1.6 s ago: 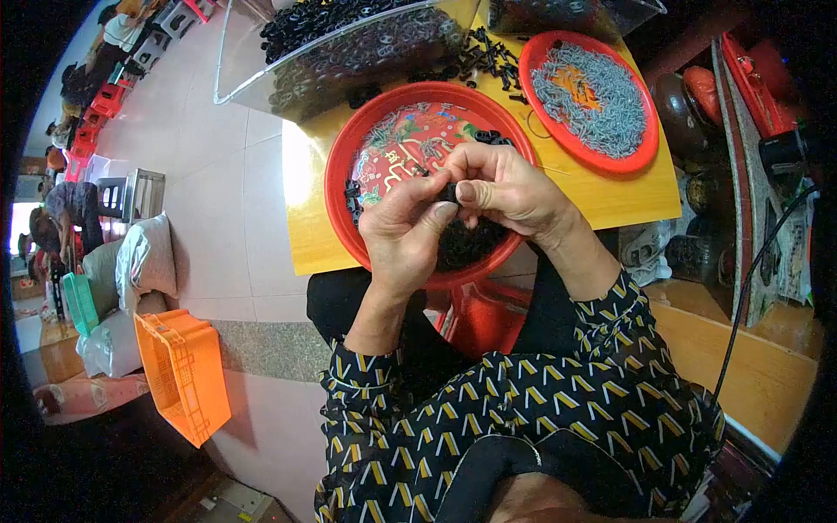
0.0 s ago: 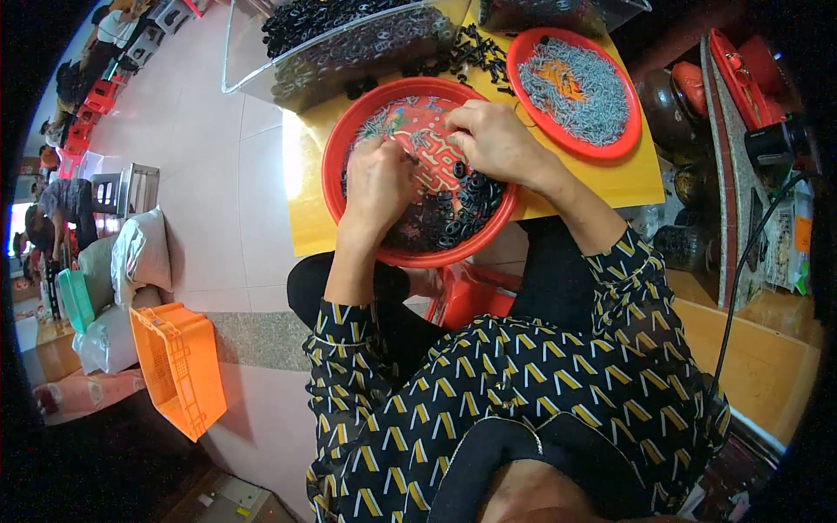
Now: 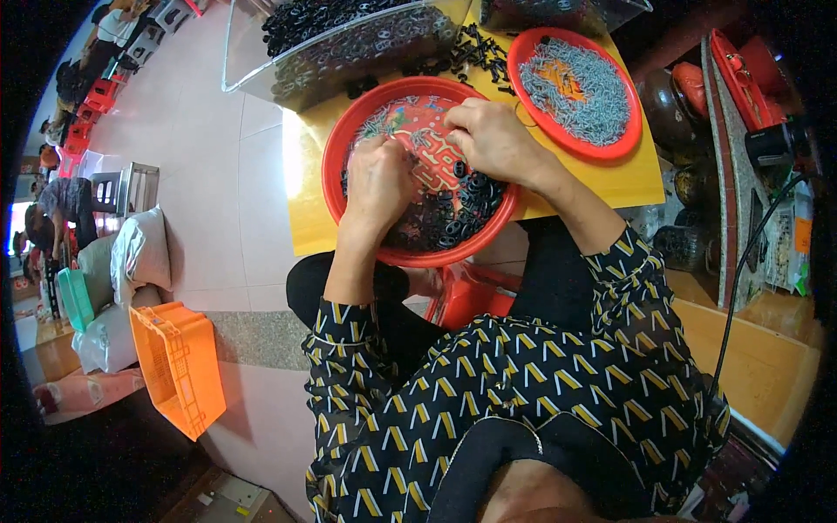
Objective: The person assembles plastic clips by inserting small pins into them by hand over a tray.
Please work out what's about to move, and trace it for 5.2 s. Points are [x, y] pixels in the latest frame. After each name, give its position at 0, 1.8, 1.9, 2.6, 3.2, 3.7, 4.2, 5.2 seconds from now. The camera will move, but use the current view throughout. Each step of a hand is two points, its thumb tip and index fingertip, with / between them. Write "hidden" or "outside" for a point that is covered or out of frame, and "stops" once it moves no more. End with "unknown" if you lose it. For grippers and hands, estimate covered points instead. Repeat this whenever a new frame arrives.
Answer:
small black clip lever: hidden [429, 172] [428, 172] [483, 163] [436, 197] [435, 200] [438, 199] [512, 168]
left hand: [407, 163]/[401, 155] [420, 178]/[415, 174] [422, 178]/[418, 174] [432, 174]/[427, 164] [406, 196]/[408, 188] [420, 203]/[424, 195] [425, 202]/[426, 199] [450, 172]/[448, 162]
right hand: [454, 135]/[454, 130] [440, 174]/[433, 169] [434, 181]/[426, 176] [485, 166]/[489, 165] [442, 202]/[439, 192] [441, 210]/[441, 198] [446, 208]/[447, 200] [514, 174]/[512, 164]

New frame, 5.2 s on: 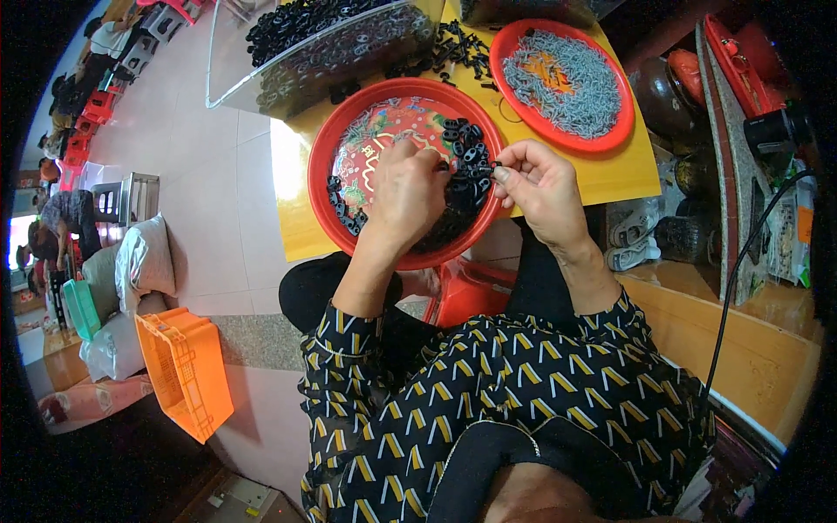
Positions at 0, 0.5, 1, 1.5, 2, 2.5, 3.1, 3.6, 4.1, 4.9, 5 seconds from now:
small black clip lever: [496, 166] [472, 174] [440, 191] [436, 191] [437, 195] [432, 174] [435, 186] [429, 196] [425, 198] hidden hidden
black oval plastic clip: [443, 166] [432, 178] [412, 201] [413, 200] [417, 202] [417, 193] [407, 204] [415, 206] [418, 208] [428, 220] [430, 224]
left hand: [435, 172]/[433, 162] [435, 189]/[432, 178] [411, 211]/[408, 184] [418, 212]/[409, 185] [420, 214]/[413, 187] [409, 200]/[403, 185] [416, 219]/[406, 188] [424, 219]/[413, 189] [421, 225]/[410, 190] [424, 228]/[424, 202] [426, 231]/[428, 207]
right hand: [498, 172]/[496, 162] [475, 175]/[472, 174] [444, 186]/[440, 182] [435, 197]/[432, 190] [438, 201]/[437, 194] [435, 176]/[432, 171] [441, 184]/[437, 178] [430, 200]/[428, 194] [432, 200]/[424, 193] [437, 214]/[431, 209] [440, 219]/[429, 214]

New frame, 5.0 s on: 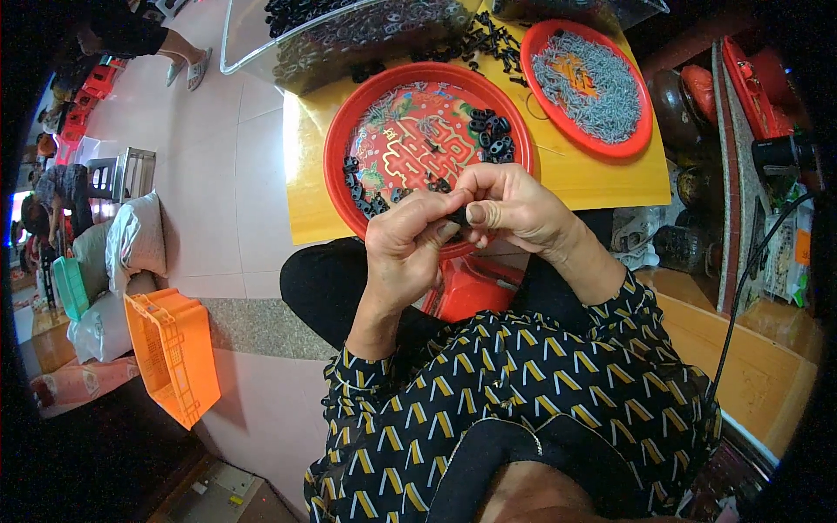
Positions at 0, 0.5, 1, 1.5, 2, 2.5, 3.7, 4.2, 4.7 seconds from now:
black oval plastic clip: [458, 214] [453, 197] [448, 193] [444, 196] hidden hidden hidden hidden hidden
small black clip lever: hidden hidden hidden hidden hidden hidden [435, 146] [511, 152] [485, 156]
left hand: [452, 222]/[458, 196] [456, 204]/[455, 178] [447, 208]/[436, 177] [445, 211]/[434, 181] [442, 218]/[430, 186] [364, 202]/[361, 186] [405, 134]/[401, 131] [451, 168]/[458, 162] [438, 174]/[449, 157]
right hand: [471, 210]/[457, 204] [466, 193]/[457, 188] [471, 180]/[458, 185] [465, 184]/[456, 189] [466, 182]/[466, 188] [472, 123]/[465, 111] [439, 196]/[437, 190] [512, 155]/[510, 147] [492, 166]/[487, 158]

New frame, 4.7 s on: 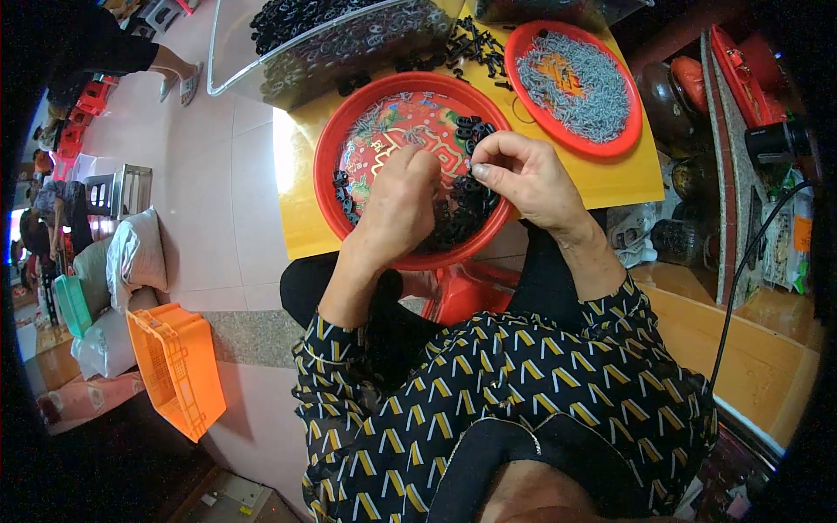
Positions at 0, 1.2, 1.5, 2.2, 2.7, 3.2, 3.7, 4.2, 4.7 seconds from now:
small black clip lever: [471, 165] [427, 207] [435, 210] [481, 178] [494, 178] [488, 183] [475, 187] [438, 183] [428, 197]
black oval plastic clip: hidden hidden hidden hidden hidden hidden [432, 197] [418, 205] [416, 213]
left hand: [426, 184]/[436, 167] [412, 214]/[416, 205] [426, 216]/[427, 209] [384, 212]/[388, 202] [419, 216]/[405, 197] [439, 224]/[449, 204] [429, 198]/[431, 184] [415, 212]/[409, 195] [408, 218]/[404, 202]
right hand: [479, 174]/[473, 166] [432, 216]/[430, 209] [440, 219]/[438, 214] [484, 183]/[482, 177] [497, 184]/[495, 176] [490, 190]/[489, 184] [480, 194]/[472, 183] [447, 187]/[438, 175] [435, 202]/[427, 192]

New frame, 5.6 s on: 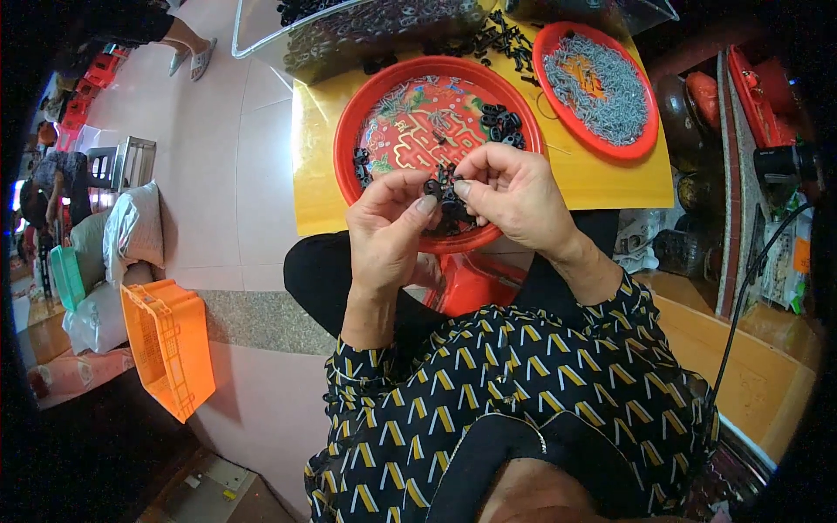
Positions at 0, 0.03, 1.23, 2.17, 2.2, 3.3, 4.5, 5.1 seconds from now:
black oval plastic clip: [433, 190] [432, 189] [444, 190] [451, 185] [450, 185] hidden hidden hidden
left hand: [431, 201]/[425, 173] [431, 201]/[425, 174] [444, 200]/[440, 175] [447, 198]/[445, 170] [447, 197]/[444, 168] [441, 211]/[447, 197] [431, 136]/[433, 128] [425, 141]/[425, 128]
right hand: [459, 187]/[457, 176] [459, 187]/[456, 177] [460, 192]/[456, 186] [468, 173]/[464, 178] [471, 168]/[465, 175] [493, 175]/[490, 161] [468, 194]/[463, 186] [474, 184]/[471, 173]

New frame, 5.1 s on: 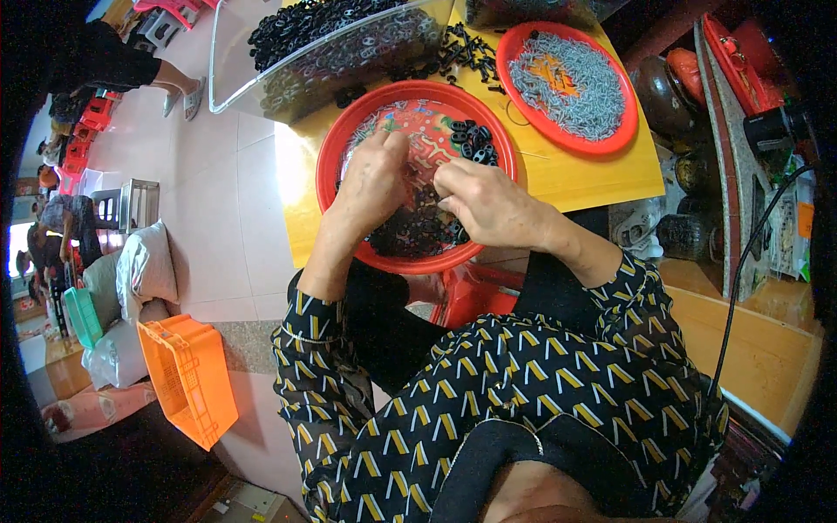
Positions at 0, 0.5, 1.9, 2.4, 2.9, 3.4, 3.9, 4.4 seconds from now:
small black clip lever: hidden [435, 184] [431, 205] [445, 187] [456, 195] [513, 166] [509, 173] [453, 194]
black oval plastic clip: hidden hidden hidden hidden hidden hidden [456, 131] [443, 204]
left hand: [404, 165]/[403, 153] [400, 187]/[403, 180] [428, 211]/[424, 209] [439, 204]/[437, 188] [452, 204]/[454, 200] [436, 141]/[437, 130] [446, 131]/[442, 118] [439, 212]/[437, 194]
right hand: [452, 202]/[447, 192] [443, 184]/[441, 180] [440, 213]/[437, 206] [451, 192]/[449, 186] [461, 201]/[455, 194] [514, 169]/[507, 170] [511, 178]/[503, 175] [460, 199]/[452, 188]

